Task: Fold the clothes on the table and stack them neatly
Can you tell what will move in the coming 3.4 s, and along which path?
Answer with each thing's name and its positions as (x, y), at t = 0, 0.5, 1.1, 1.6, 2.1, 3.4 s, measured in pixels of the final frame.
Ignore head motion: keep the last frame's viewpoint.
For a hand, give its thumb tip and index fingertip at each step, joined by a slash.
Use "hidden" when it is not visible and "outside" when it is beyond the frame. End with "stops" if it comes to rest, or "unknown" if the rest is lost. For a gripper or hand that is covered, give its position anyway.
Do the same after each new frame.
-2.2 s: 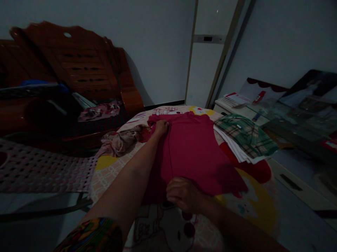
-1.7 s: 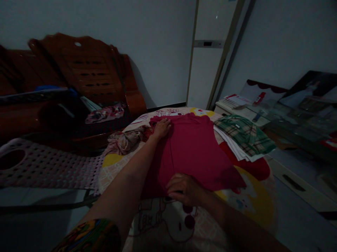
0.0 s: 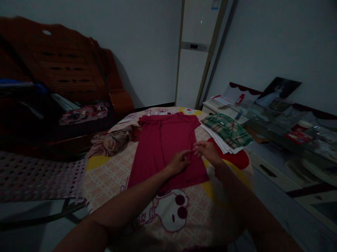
left hand: (190, 163)/(193, 153) (192, 169)/(196, 161) (183, 180)/(195, 182) (182, 191)/(190, 195) (176, 157)/(180, 156) (172, 133)/(174, 131)
right hand: (195, 149)/(194, 148) (193, 124)/(194, 123) (171, 121)/(173, 123) (171, 121)/(170, 122) (183, 127)/(181, 127) (176, 172)/(179, 175)

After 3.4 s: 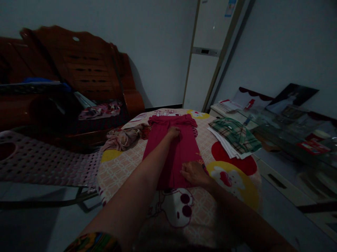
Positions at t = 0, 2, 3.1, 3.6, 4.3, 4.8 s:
magenta T-shirt: (175, 149) (172, 144) (178, 147) (180, 160) (179, 164) (180, 165)
left hand: (179, 134)/(181, 132) (158, 170)/(167, 168) unknown

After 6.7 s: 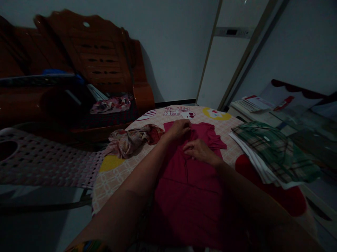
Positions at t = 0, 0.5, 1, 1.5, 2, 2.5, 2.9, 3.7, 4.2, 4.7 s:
left hand: (188, 129)/(191, 129) (162, 123)/(163, 124) unknown
right hand: (187, 153)/(183, 154) (194, 134)/(193, 138) (192, 133)/(195, 134) (194, 132)/(193, 131) (197, 133)/(193, 130) (195, 131)/(191, 130) (196, 138)/(191, 139) (192, 157)/(191, 157) (192, 156)/(197, 163) (193, 155)/(195, 161)

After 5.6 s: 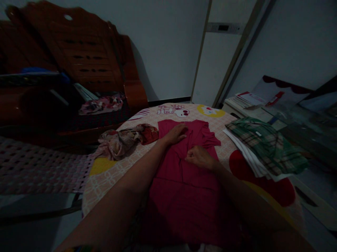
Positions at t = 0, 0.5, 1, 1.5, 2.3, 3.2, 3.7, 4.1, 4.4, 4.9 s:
left hand: (186, 136)/(189, 130) (189, 138)/(193, 131) (195, 139)/(197, 140) (198, 149)/(193, 147) (180, 128)/(178, 129) (177, 126)/(178, 127) (179, 129)/(179, 129) stops
right hand: (188, 159)/(190, 163) (188, 155)/(192, 160) (215, 142)/(220, 144) (210, 124)/(214, 125) (209, 123)/(204, 123) (207, 123)/(205, 124) (206, 124)/(206, 123) (203, 124)/(202, 123) (191, 151)/(188, 151) (192, 151)/(188, 151)

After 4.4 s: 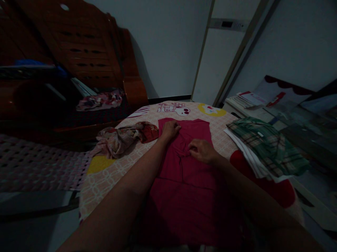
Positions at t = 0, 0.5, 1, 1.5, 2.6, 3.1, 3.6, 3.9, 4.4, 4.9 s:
magenta T-shirt: (186, 174) (186, 173) (186, 174) (186, 174) (187, 172) (188, 171) (188, 171) (189, 156) (188, 150) (187, 147)
left hand: (180, 127)/(179, 128) (179, 128)/(179, 129) (179, 126)/(178, 126) (187, 134)/(189, 129) (181, 180)/(180, 178) (179, 190)/(179, 182) (184, 176)/(185, 175) (179, 132)/(180, 133) (178, 124)/(178, 125) (180, 130)/(182, 126)
right hand: (191, 151)/(188, 151) (192, 151)/(188, 151) (191, 156)/(188, 155) (204, 143)/(201, 139) (211, 189)/(209, 182) (211, 196)/(216, 191) (218, 181)/(218, 181) (210, 135)/(208, 133) (204, 126)/(201, 124) (197, 131)/(194, 127)

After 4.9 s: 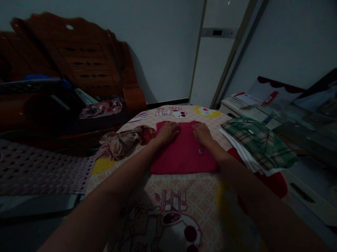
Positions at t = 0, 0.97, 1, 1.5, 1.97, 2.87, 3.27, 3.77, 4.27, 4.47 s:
magenta T-shirt: (184, 148) (184, 147) (184, 147) (183, 147) (184, 148) (186, 156) stops
left hand: (177, 132)/(179, 129) (172, 135)/(171, 127) (172, 135)/(171, 128) (164, 127)/(163, 124) (162, 127)/(162, 125) (163, 158)/(166, 156) (160, 167)/(159, 167) (173, 150)/(180, 142) (178, 152)/(181, 142) (178, 153)/(182, 143)
right hand: (193, 132)/(191, 129) (207, 136)/(203, 135) (206, 136)/(202, 135) (202, 129)/(200, 125) (202, 127)/(200, 126) (217, 156)/(208, 154) (220, 161)/(211, 163) (199, 150)/(191, 143) (190, 149)/(184, 142) (190, 152)/(185, 143)

